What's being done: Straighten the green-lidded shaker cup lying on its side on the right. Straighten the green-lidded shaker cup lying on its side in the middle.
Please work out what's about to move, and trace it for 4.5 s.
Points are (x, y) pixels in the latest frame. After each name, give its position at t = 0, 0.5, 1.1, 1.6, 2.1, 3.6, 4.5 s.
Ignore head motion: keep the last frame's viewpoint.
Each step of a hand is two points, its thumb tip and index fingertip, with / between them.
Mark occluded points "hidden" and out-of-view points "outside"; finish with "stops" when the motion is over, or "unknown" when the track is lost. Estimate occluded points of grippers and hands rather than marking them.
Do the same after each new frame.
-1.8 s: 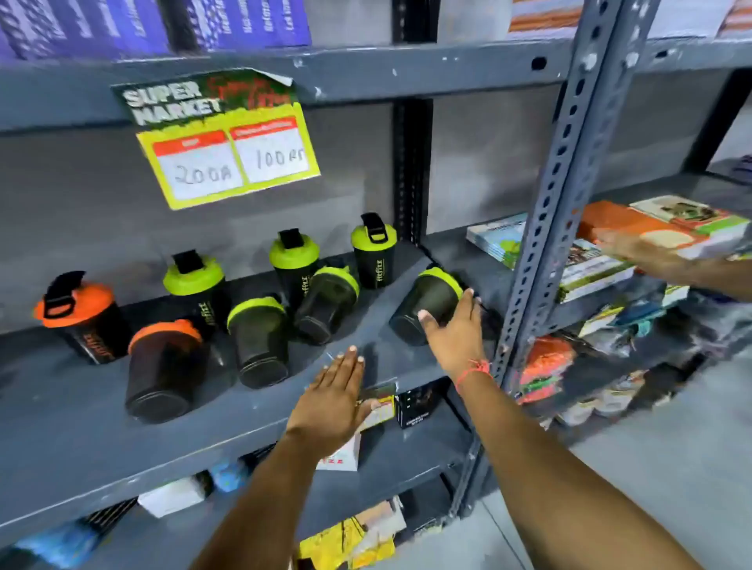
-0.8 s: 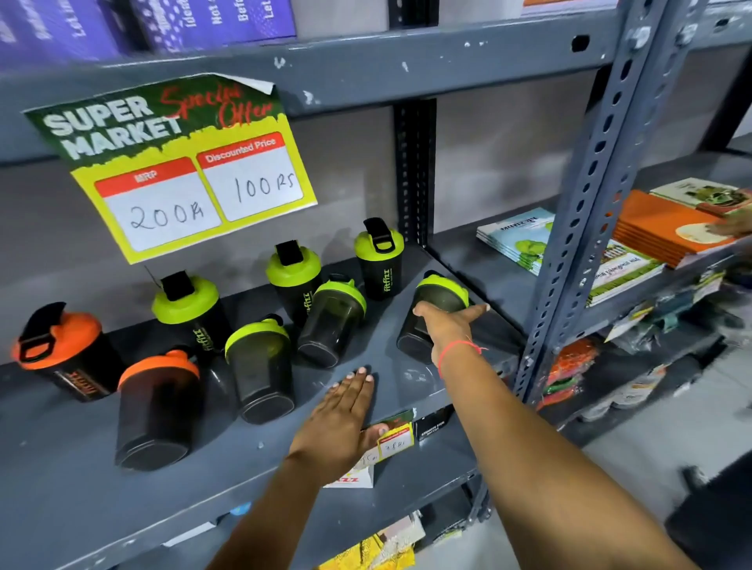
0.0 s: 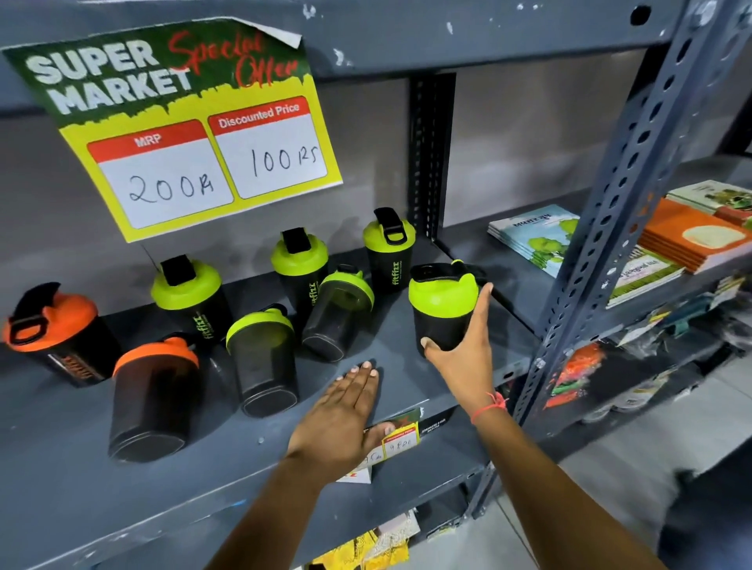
black shaker cup with green lid: (443, 311) (444, 312) (445, 316) (435, 319) (435, 316) (413, 334) (413, 334)
black shaker cup with bright green lid: (337, 314) (337, 314) (337, 314) (337, 314) (337, 314) (330, 308) (315, 354)
left hand: (389, 408)/(364, 382) (395, 419)/(373, 372) (390, 427)/(374, 358) (392, 426)/(374, 362) (391, 425)/(375, 358) (268, 451)/(267, 444) (252, 487)/(235, 455)
right hand: (424, 341)/(489, 280) (431, 345)/(495, 288) (436, 283)/(428, 269) (414, 269)/(436, 260) (423, 262)/(441, 256) (308, 307)/(383, 260) (340, 337)/(390, 277)

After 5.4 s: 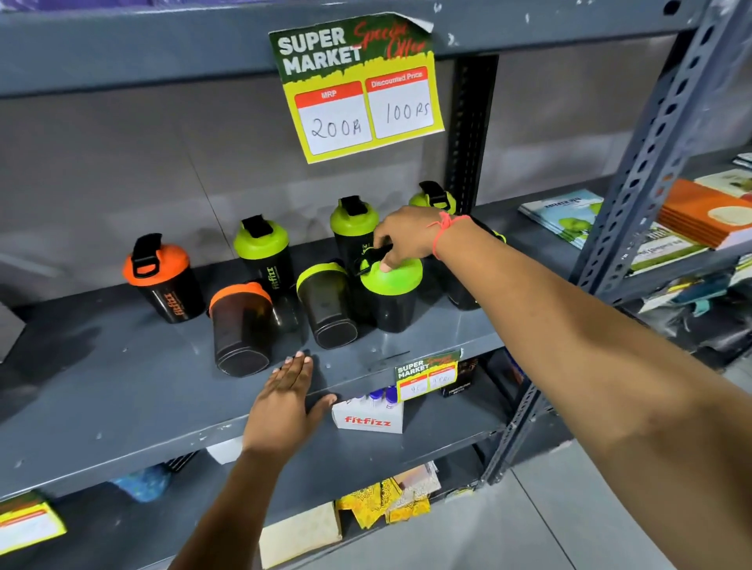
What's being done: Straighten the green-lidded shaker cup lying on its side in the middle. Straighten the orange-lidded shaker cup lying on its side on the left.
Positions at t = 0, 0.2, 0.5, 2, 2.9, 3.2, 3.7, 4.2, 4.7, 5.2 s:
black shaker cup with green lid: (327, 304) (327, 304) (327, 304) (327, 304) (324, 305) (323, 295) (305, 280) (322, 305) (305, 315) (314, 312)
left hand: (335, 394)/(305, 357) (339, 390)/(306, 356) (334, 389)/(307, 349) (333, 387)/(307, 347) (278, 400)/(276, 398) (235, 414)/(236, 405) (229, 413)/(238, 403) (231, 411)/(241, 401) (235, 428)/(239, 405) (236, 425)/(239, 382)
right hand: (376, 266)/(374, 243) (374, 267)/(383, 249) (373, 253)/(396, 238) (389, 272)/(380, 238) (296, 312)/(339, 254) (300, 308)/(349, 254) (278, 307)/(342, 242) (290, 333)/(357, 278) (267, 269)/(293, 249) (273, 288)/(293, 272)

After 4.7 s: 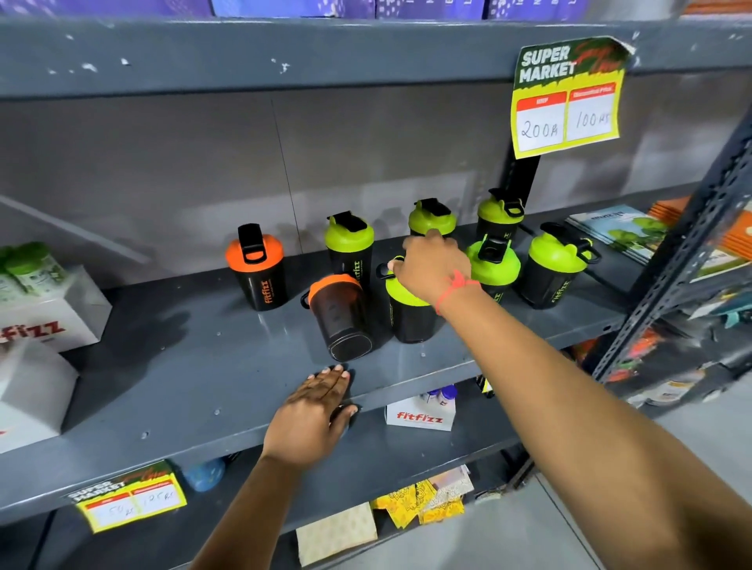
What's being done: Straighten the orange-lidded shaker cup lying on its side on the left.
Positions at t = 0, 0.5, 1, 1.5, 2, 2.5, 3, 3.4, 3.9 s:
black shaker cup with orange lid: (341, 316) (341, 316) (341, 316) (341, 316) (341, 316) (336, 315) (315, 309) (314, 318) (318, 322)
left hand: (352, 408)/(341, 389) (354, 405)/(345, 366) (354, 396)/(347, 358) (354, 398)/(346, 362) (305, 402)/(281, 370) (274, 414)/(258, 370) (255, 415)/(259, 365) (247, 404)/(238, 366) (251, 400)/(238, 366)
right hand: (393, 259)/(409, 242) (389, 277)/(401, 264) (413, 284)/(398, 263) (426, 286)/(399, 271) (396, 228)/(385, 225) (312, 324)/(360, 270) (286, 328)/(349, 277) (289, 349)/(351, 284) (307, 348)/(361, 284)

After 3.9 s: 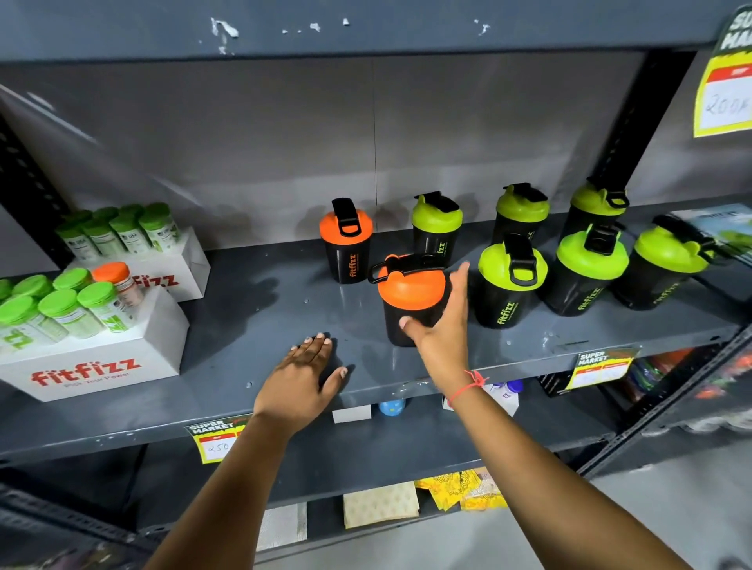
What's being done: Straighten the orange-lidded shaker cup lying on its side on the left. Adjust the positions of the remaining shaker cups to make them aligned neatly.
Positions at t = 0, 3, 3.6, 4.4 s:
black shaker cup with orange lid: (412, 299) (394, 299) (393, 296) (368, 300)
left hand: (345, 366)/(329, 333) (344, 359)/(325, 329) (385, 341)/(367, 313) (335, 330)/(340, 343)
right hand: (402, 323)/(460, 264) (398, 229)/(420, 249) (406, 334)/(414, 303) (449, 329)/(449, 312)

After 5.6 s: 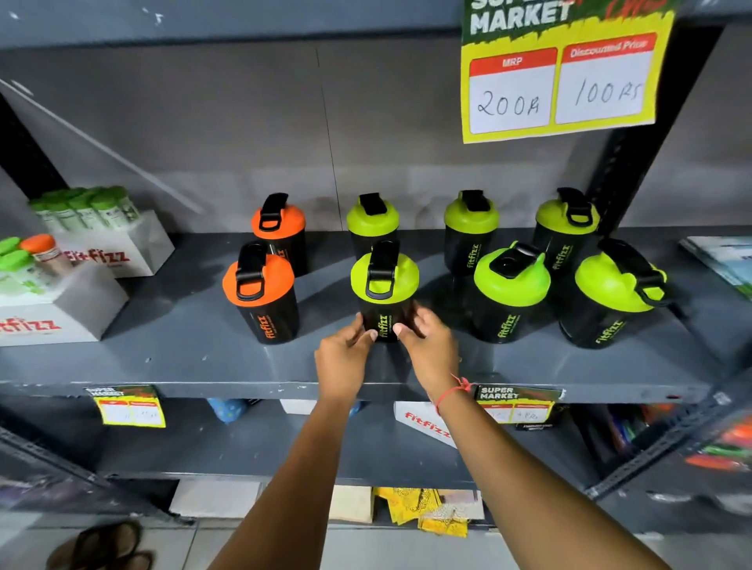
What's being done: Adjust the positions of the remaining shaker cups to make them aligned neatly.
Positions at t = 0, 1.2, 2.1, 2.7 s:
black shaker cup with bright green lid: (508, 295) (495, 293) (479, 293) (479, 293)
left hand: (371, 332)/(359, 313) (480, 324)/(474, 305) (588, 339)/(555, 325) (581, 334)/(566, 321)
right hand: (398, 327)/(405, 304) (500, 330)/(511, 299) (609, 342)/(640, 316) (600, 344)/(608, 309)

